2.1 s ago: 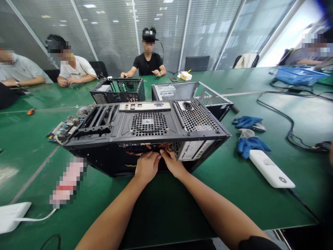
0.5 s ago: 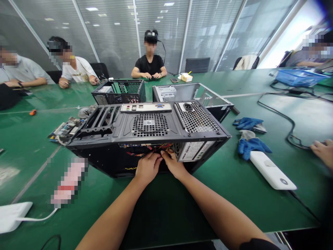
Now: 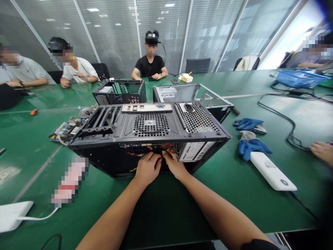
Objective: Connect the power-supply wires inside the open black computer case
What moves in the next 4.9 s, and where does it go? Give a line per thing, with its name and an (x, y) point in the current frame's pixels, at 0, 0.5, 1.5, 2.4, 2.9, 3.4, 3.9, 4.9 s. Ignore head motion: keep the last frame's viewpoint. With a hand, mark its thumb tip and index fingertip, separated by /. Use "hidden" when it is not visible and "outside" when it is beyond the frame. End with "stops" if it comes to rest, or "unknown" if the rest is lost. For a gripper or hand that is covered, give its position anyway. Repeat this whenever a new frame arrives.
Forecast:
multicolored power-supply wire bundle: (159, 150) (160, 150) (159, 151) (159, 150) (158, 150) (158, 150) (153, 154) (154, 156)
left hand: (159, 160)/(161, 158) (158, 158)/(160, 157) (157, 165)/(161, 165) (155, 167)/(157, 168) (145, 155)/(148, 154) (140, 155)/(140, 154) (143, 154)/(143, 153) (147, 159)/(147, 160)

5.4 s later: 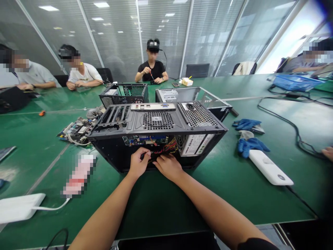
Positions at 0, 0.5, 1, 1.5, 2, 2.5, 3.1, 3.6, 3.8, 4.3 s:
left hand: (149, 153)/(150, 154) (149, 152)/(150, 152) (149, 152)/(149, 151) (151, 154)/(152, 153) (155, 161)/(154, 153) (152, 160)/(154, 155) (153, 164)/(156, 155) (154, 163)/(157, 155) (156, 165)/(157, 155) (155, 165)/(157, 160)
right hand: (154, 163)/(159, 163) (154, 161)/(159, 162) (154, 157)/(155, 162) (154, 148)/(153, 160) (160, 147)/(159, 157) (160, 147)/(161, 154) (163, 145)/(163, 152) (160, 150)/(159, 154) stops

